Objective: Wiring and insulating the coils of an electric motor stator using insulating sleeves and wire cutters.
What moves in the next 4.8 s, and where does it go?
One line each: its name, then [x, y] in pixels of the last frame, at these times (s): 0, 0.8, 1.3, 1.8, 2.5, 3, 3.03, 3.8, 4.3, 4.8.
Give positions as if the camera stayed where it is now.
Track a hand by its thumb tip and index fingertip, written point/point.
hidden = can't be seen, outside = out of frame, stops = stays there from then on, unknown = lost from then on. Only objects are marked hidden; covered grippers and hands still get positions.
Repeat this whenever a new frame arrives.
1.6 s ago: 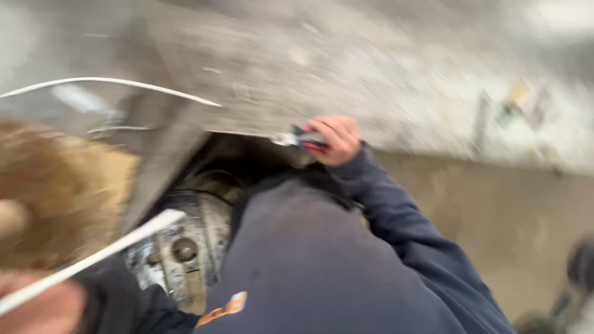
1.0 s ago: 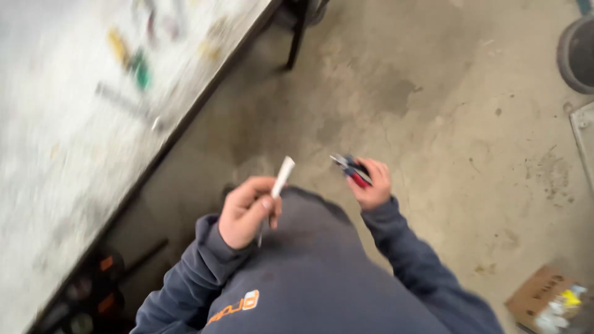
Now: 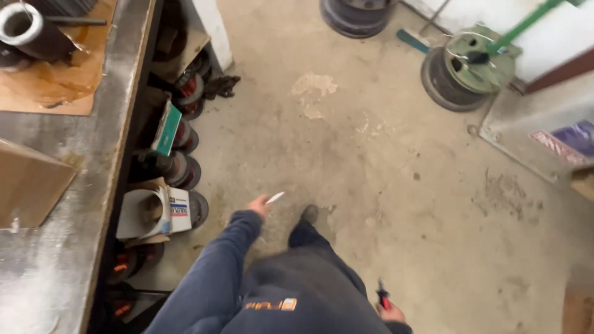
red and black diagonal cutters: [383, 297] [341, 64] outside outside outside outside outside outside hidden hidden
long white insulating sleeve: [273, 199] [256, 43] outside outside outside outside outside outside outside outside
left hand: [271, 206]/[268, 203] [257, 41]/[255, 48] outside outside outside outside outside outside stops
right hand: [375, 305]/[382, 303] [339, 57]/[342, 60] outside outside outside outside outside outside outside outside

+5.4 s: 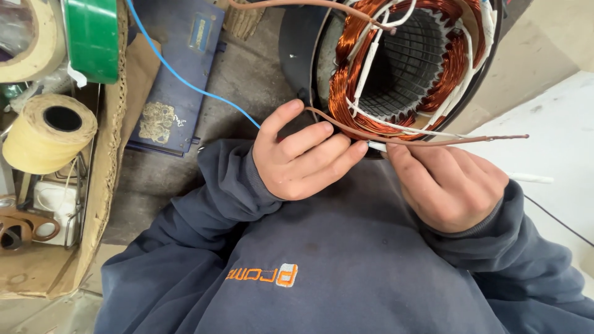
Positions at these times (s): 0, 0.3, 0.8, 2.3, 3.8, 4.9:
long white insulating sleeve: [461, 163] [461, 158] [455, 158] [458, 146] [459, 150] [534, 177]
blue lead wire: [190, 86] [190, 89] [182, 104] [186, 114] [192, 118] [242, 142]
left hand: [337, 150]/[364, 141] [334, 151]/[353, 140] [337, 137]/[344, 136] [319, 160]/[342, 142] [329, 139]/[337, 140] [377, 150]/[385, 145]
right hand: [404, 146]/[394, 137] [397, 143]/[402, 133] [397, 140]/[395, 130] [399, 135]/[381, 131] [405, 139]/[392, 134] [415, 137]/[413, 136]

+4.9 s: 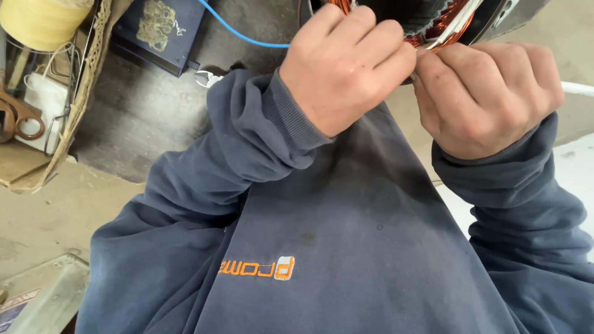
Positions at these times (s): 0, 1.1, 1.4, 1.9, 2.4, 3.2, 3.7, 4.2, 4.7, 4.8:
red and black diagonal cutters: [212, 79] [212, 79] [211, 84] [410, 158] [413, 132] [407, 136] [398, 130] [393, 131] stops
long white insulating sleeve: [568, 88] [463, 93] [496, 96] [522, 78] [537, 55] [523, 67] [525, 69] [523, 69] [522, 59] [526, 61]
blue lead wire: [243, 37] [274, 52] [250, 48] [212, 3] outside outside outside outside outside outside
left hand: [385, 57]/[395, 47] [382, 84]/[395, 76] [386, 82]/[397, 75] [390, 73]/[402, 68] [404, 70]/[402, 66] [411, 59]/[425, 49] [412, 52]/[434, 40] [415, 50]/[435, 38] [416, 48]/[429, 40] [413, 51]/[428, 43]
right hand: [431, 56]/[428, 52] [286, 133]/[279, 103] [288, 137]/[285, 107] [394, 206]/[384, 158] [390, 179]/[398, 134] [380, 179]/[409, 126] [374, 166]/[406, 111] [364, 161]/[387, 122] [363, 145]/[371, 136] [364, 145]/[371, 136]

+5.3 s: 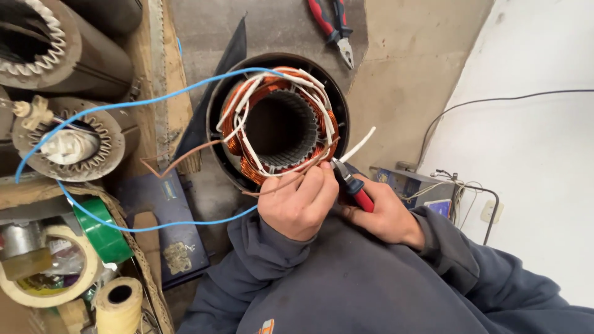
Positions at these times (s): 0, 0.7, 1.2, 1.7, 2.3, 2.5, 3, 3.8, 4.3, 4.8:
red and black diagonal cutters: [353, 186] [348, 192] [342, 188] [354, 208] [359, 225] [366, 162] [348, 114] [366, 142] stops
long white insulating sleeve: [356, 148] [351, 161] [356, 164] [358, 167] [309, 233] [304, 286] [348, 206] [293, 181] [300, 198] [312, 193]
short white sleeve piece: hidden hidden hidden [329, 168] [332, 172] [332, 172] [332, 172] [327, 168] [317, 174] [317, 170]
blue lead wire: [158, 225] [162, 229] [179, 239] [206, 237] [249, 229] [249, 229] [249, 229] [249, 229] [226, 236] [228, 230]
left hand: [323, 175]/[326, 164] [324, 177]/[327, 165] [327, 187]/[330, 167] [329, 180]/[332, 171] [339, 245]/[332, 234] [322, 262]/[317, 257] [344, 201]/[337, 204] [297, 178]/[271, 185] [293, 185]/[271, 191] [291, 190]/[274, 188]
right hand: [346, 211]/[341, 194] [345, 224]/[333, 185] [334, 211]/[332, 188] [357, 211]/[347, 187] [371, 208]/[340, 212] [384, 158]/[352, 158] [359, 108]/[336, 96] [354, 164]/[349, 167] [353, 165]/[342, 171] [348, 166]/[339, 171]

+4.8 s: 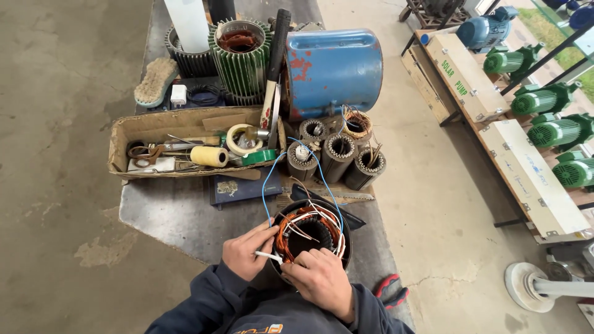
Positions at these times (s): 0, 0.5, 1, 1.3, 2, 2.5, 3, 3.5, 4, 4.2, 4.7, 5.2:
long white insulating sleeve: [266, 255] [267, 261] [261, 249] [256, 240] [240, 206] [244, 210] [275, 197] [243, 184] [268, 195] [265, 206] [240, 200] [209, 240]
blue lead wire: [263, 192] [267, 189] [266, 190] [264, 189] [265, 193] [278, 183] [309, 190] [265, 178] [250, 184] [252, 202] stops
left hand: [271, 240]/[275, 227] [273, 247]/[279, 230] [269, 245]/[272, 219] [269, 238]/[266, 209] [268, 222]/[259, 189] [268, 218]/[267, 185] [287, 204]/[289, 192] [262, 196]/[268, 193] [278, 196]/[275, 194] [273, 203]/[273, 201] [252, 214]/[258, 215] [225, 244]/[228, 240]
right hand: [285, 279]/[283, 269] [282, 269]/[281, 261] [280, 268]/[279, 260] [278, 266]/[278, 257] [279, 268]/[281, 260] [281, 268]/[278, 260] [280, 266]/[278, 259] [280, 266]/[275, 258] [279, 265]/[272, 258] [280, 266]/[273, 259] [279, 267]/[269, 256] [300, 281]/[300, 272]

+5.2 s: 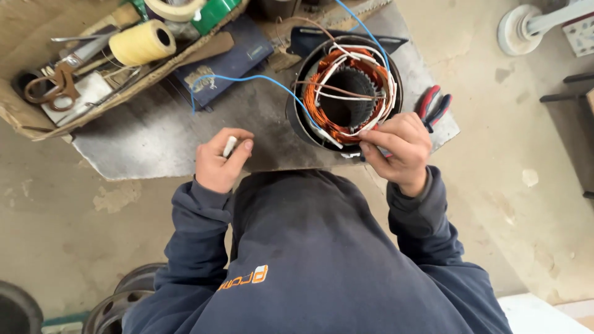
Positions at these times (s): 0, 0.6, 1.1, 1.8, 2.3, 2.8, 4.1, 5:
long white insulating sleeve: [229, 147] [292, 113] [287, 116] [286, 129] [283, 130] [286, 137] [323, 133] [314, 164]
short white sleeve piece: [331, 140] [326, 131] [331, 129] [331, 134] [321, 128] hidden [321, 122] [329, 126]
blue lead wire: [260, 77] [257, 83] [255, 84] [252, 88] [254, 87] [252, 84] [218, 97] [258, 95]
left hand: [250, 141]/[250, 136] [304, 111]/[302, 90] [304, 111]/[297, 96] [303, 115]/[296, 110] [301, 117]/[293, 112] [300, 119]/[294, 113] [298, 114]/[305, 110] [306, 143]/[334, 123]
right hand: [363, 139]/[363, 132] [360, 134]/[340, 130] [357, 137]/[342, 134] [346, 142]/[341, 131] [324, 132]/[324, 114] [318, 123]/[319, 104] [316, 119]/[339, 123] [339, 121]/[349, 117]

